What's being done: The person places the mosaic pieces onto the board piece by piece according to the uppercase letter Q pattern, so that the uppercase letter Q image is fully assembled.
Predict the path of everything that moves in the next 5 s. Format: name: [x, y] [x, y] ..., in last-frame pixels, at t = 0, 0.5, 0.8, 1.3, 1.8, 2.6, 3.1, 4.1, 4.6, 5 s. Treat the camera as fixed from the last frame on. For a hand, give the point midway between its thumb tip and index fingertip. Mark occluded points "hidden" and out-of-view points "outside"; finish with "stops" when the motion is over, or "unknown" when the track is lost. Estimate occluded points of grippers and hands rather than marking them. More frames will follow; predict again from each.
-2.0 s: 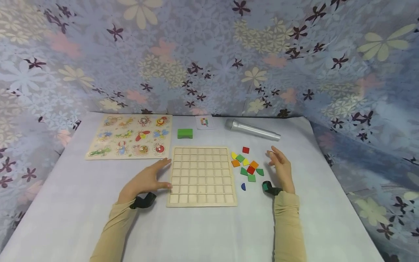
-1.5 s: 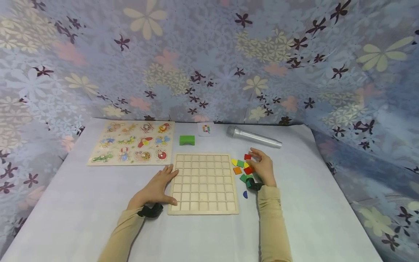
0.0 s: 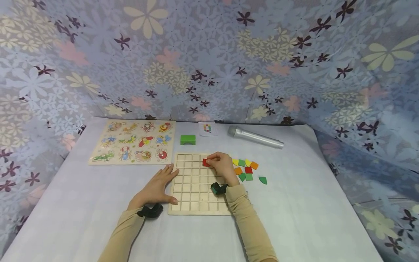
red square tile: [249, 170] [249, 170] [249, 170] [249, 170] [250, 169] [243, 158] [213, 172] [204, 188] stops
right hand: [212, 160] [212, 159] [237, 153] [255, 164] [256, 165] [247, 159] [221, 167] [209, 184] [218, 170] [246, 160]

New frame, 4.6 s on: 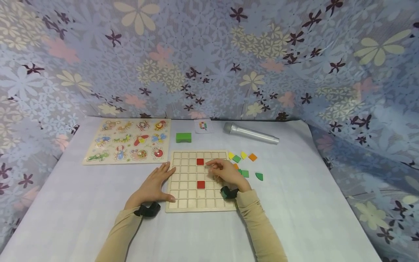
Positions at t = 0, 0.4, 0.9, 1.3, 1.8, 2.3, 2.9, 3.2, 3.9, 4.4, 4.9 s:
green square tile: [236, 159] [236, 159] [239, 158] [234, 154] [213, 161] [209, 168] stops
green square tile: [245, 173] [245, 173] [245, 173] [245, 173] [245, 173] [245, 173] [245, 173] [245, 173] [240, 167] [214, 173] [209, 176]
right hand: [214, 167] [242, 156] [242, 157] [234, 154] [218, 160] [214, 165] [260, 166] [259, 172] [244, 167] [222, 170] [218, 173]

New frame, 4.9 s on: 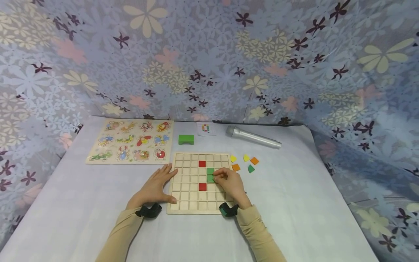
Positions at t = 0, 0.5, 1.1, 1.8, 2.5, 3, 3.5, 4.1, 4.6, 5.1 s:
green quarter-circle tile: [251, 169] [252, 170] [254, 172] [261, 173] [255, 173] [236, 173] [213, 186] stops
right hand: [220, 176] [253, 165] [255, 168] [262, 169] [262, 168] [244, 170] [219, 181] [215, 181] [243, 171] [240, 176]

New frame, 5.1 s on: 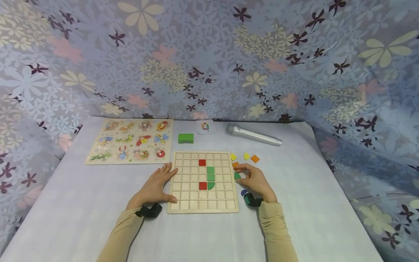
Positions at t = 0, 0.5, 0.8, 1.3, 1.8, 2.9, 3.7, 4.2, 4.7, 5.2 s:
green quarter-circle tile: [237, 176] [240, 171] [243, 169] [217, 168] [195, 180] [195, 183] stops
orange square tile: [236, 165] [236, 165] [236, 165] [236, 165] [236, 165] [236, 165] [236, 166] [236, 166] [235, 163] [218, 164]
right hand: [240, 174] [241, 172] [244, 168] [224, 164] [200, 177] [195, 182] [236, 160] [242, 164] [241, 163] [225, 162]

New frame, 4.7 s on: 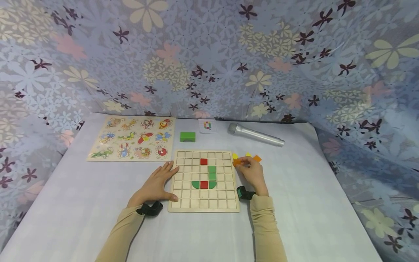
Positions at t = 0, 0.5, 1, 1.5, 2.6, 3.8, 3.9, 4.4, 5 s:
orange square tile: [237, 162] [219, 164] [198, 174] stops
orange square tile: [257, 159] [257, 159] [257, 159] [257, 159] [257, 159] [255, 158] [254, 156] [222, 154] [199, 164]
right hand: [243, 162] [226, 162] [206, 172] [203, 175] [225, 160] [259, 156] [258, 156] [228, 153] [205, 163]

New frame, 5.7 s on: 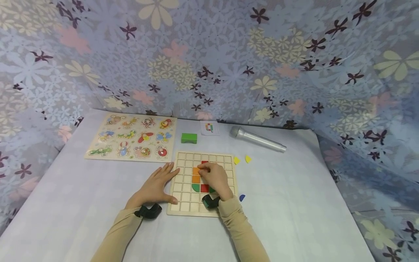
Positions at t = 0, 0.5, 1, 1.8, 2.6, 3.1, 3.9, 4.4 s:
yellow quarter-circle tile: [248, 159] [247, 159] [246, 160] [248, 163] [215, 164] stops
yellow quarter-circle tile: [236, 160] [236, 160] [236, 160] [236, 160] [236, 160] [236, 160] [237, 161] [229, 179]
right hand: [203, 168] [244, 155] [251, 159] [256, 159] [225, 161] [219, 164] [242, 159] [239, 163]

